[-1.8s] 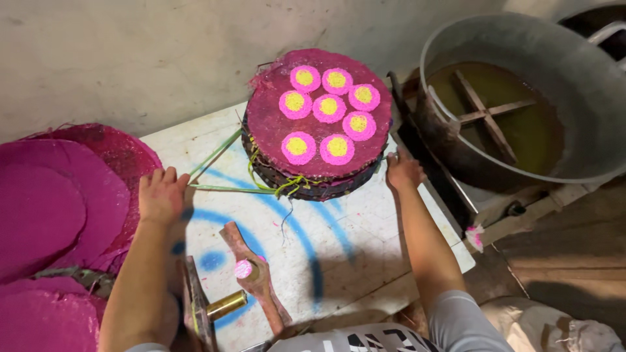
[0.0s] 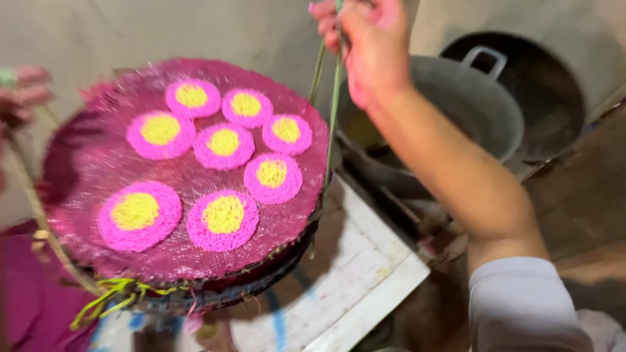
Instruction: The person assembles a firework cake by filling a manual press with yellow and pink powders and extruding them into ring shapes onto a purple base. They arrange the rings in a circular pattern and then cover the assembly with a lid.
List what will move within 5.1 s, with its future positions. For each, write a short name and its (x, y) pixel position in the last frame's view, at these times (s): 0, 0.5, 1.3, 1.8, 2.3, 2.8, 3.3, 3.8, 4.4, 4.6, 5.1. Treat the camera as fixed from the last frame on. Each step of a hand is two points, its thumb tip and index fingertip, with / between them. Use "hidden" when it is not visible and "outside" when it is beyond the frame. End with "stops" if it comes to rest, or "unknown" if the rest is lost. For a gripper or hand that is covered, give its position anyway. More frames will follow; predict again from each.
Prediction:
round steamer tray stack with pink and yellow dough discs: (186, 176) (362, 79) (365, 93) (378, 89) (373, 109) (373, 109) (373, 109) hidden hidden hidden hidden
large metal lid with wooden handle: (528, 88) (528, 88) (528, 88) (528, 88) (480, 55) (476, 70) (458, 23) (411, 74) (404, 95) (400, 98) (400, 103)
left hand: (23, 92)/(20, 62) (191, 33)/(187, 13) (289, 41)/(281, 18) (280, 44)/(275, 21) (258, 83)/(254, 72) (286, 245)/(269, 237) (308, 212)/(295, 202) (403, 150)/(377, 130) (398, 159)/(371, 139) (400, 157)/(367, 142) (400, 158)/(367, 145)

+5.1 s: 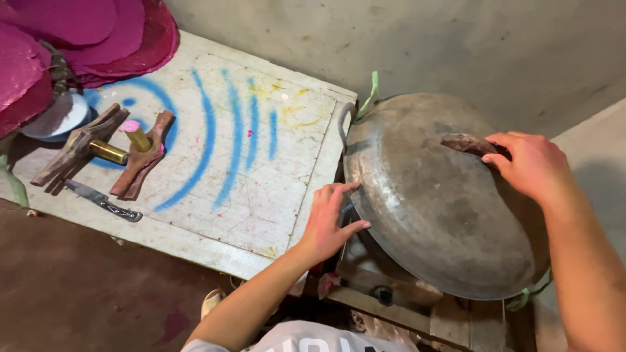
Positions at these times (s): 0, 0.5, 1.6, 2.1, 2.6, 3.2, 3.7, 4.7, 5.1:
wooden and brass press for yellow dough: (80, 147) (80, 147) (80, 147) (80, 147) (80, 147) (80, 147) (80, 147) (80, 147) (93, 136)
round tray stacked with pink mesh mats: (22, 78) (22, 78) (22, 78) (22, 78) (6, 105) outside (28, 114) (5, 99) (5, 99)
left hand: (366, 225)/(355, 185) (214, 303)/(213, 273) outside outside outside outside outside outside outside
right hand: (484, 156)/(491, 139) (462, 237)/(473, 218) outside (36, 37)/(27, 8) (20, 117)/(43, 107) (15, 131)/(30, 124) (45, 146)/(75, 139) (145, 174)/(158, 173) (105, 183)/(129, 171)

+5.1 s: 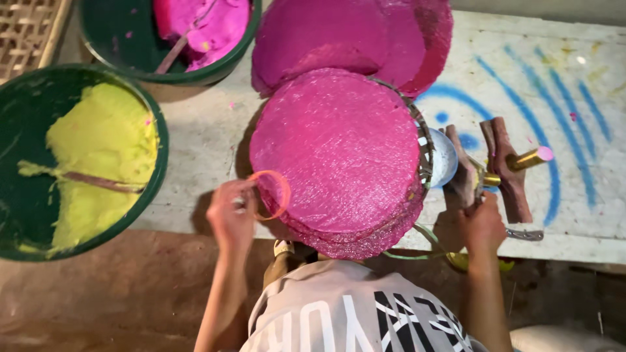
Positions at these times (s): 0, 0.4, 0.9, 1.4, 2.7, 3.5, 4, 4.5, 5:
wooden and brass press for yellow dough: (466, 174) (502, 177) (299, 271) (253, 339) outside outside outside outside outside
orange plastic ring mold: (268, 195) (299, 198) (295, 200) stops
wooden spatula stick for yellow dough: (88, 179) (88, 179) (88, 179) (88, 179) (91, 184) (62, 203) (9, 189) outside outside
left hand: (248, 194)/(251, 185) (283, 205)/(279, 195) (309, 300)/(323, 272) (231, 343)/(237, 327) outside outside outside outside outside
right hand: (459, 211)/(485, 193) (486, 217)/(504, 213) (357, 294)/(345, 257) outside/(257, 334) (103, 195)/(86, 175) (57, 204)/(40, 204) outside outside outside

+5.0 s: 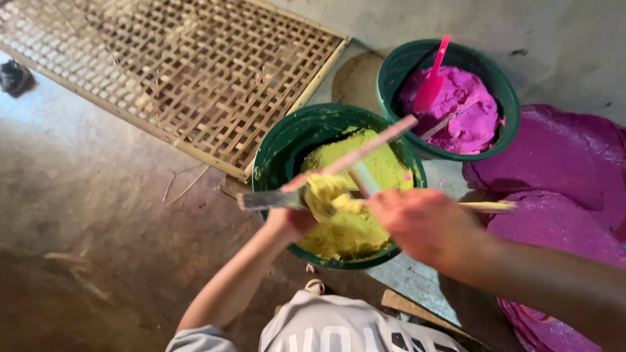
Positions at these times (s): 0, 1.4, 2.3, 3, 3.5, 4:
wooden and brass press for yellow dough: (323, 191) (304, 151) (268, 111) outside outside outside
wooden spatula stick for yellow dough: (421, 205) (345, 152) (353, 199) (344, 209) stops
left hand: (332, 200)/(329, 175) (310, 149)/(297, 132) (281, 142)/(278, 125) outside/(534, 344) outside (593, 244)/(615, 259)
right hand: (390, 213)/(381, 203) (366, 180)/(352, 152) (372, 214)/(365, 188) outside outside outside

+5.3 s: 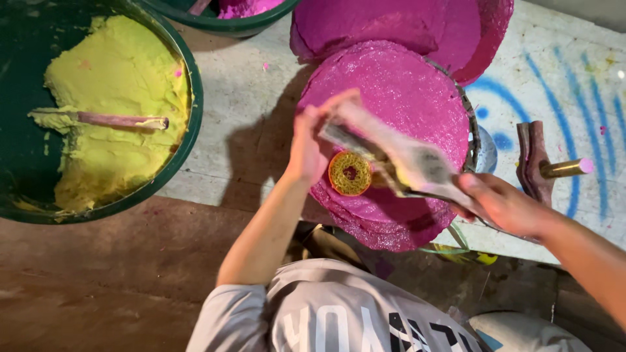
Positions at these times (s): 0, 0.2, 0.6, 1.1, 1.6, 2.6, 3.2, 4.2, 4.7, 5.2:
wooden and brass press for yellow dough: (406, 166) (458, 159) (502, 145) (371, 142) (339, 110) (430, 103) (504, 161) (110, 281) outside outside
orange plastic ring mold: (349, 173) (351, 175) (349, 138) (329, 132) (329, 132) (332, 123) (351, 81) (346, 68) stops
wooden spatula stick for yellow dough: (106, 120) (106, 120) (106, 120) (106, 120) (106, 120) (106, 120) (106, 120) (106, 120) (106, 120) (84, 105)
left hand: (323, 115)/(350, 102) (356, 202)/(343, 131) (350, 168)/(329, 95) (276, 57)/(326, 51) (235, 52)/(267, 68) (336, 138)/(314, 78) (379, 124)/(374, 34) (96, 250)/(122, 217) outside outside
right hand: (467, 178)/(457, 208) (521, 188)/(467, 208) (537, 176)/(481, 196) (426, 145)/(414, 181) (379, 109)/(402, 147) (480, 131)/(462, 167) (516, 221)/(470, 211) (157, 291)/(196, 256) outside (79, 109)/(42, 98)

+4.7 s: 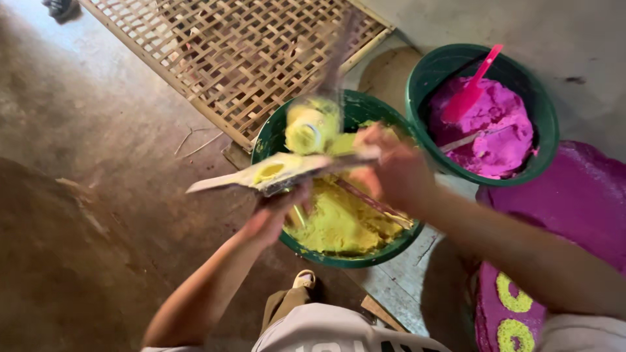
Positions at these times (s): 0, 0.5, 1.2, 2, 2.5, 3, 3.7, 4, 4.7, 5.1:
wooden and brass press for yellow dough: (289, 156) (265, 175) (308, 162) (318, 160) (302, 166) (298, 155) (313, 162) (308, 165) (299, 143) (310, 129)
wooden spatula stick for yellow dough: (370, 200) (353, 195) (420, 215) (441, 167) (458, 200) (459, 192) (422, 179) (430, 203) (373, 144) (376, 182)
left hand: (307, 197)/(308, 176) (284, 175)/(264, 150) (316, 162)/(309, 131) (330, 167)/(326, 126) (309, 170)/(310, 139) (310, 171)/(308, 146) (320, 184)/(322, 151) (313, 183)/(312, 146) (312, 145)/(301, 119) (316, 146)/(304, 96)
right hand: (357, 174)/(355, 147) (379, 212)/(353, 188) (445, 240)/(429, 219) (424, 170)/(414, 157) (431, 205)/(406, 189) (437, 196)/(420, 181) (385, 189)/(380, 183) (391, 204)/(387, 200) (393, 177)/(385, 153) (381, 203)/(374, 195)

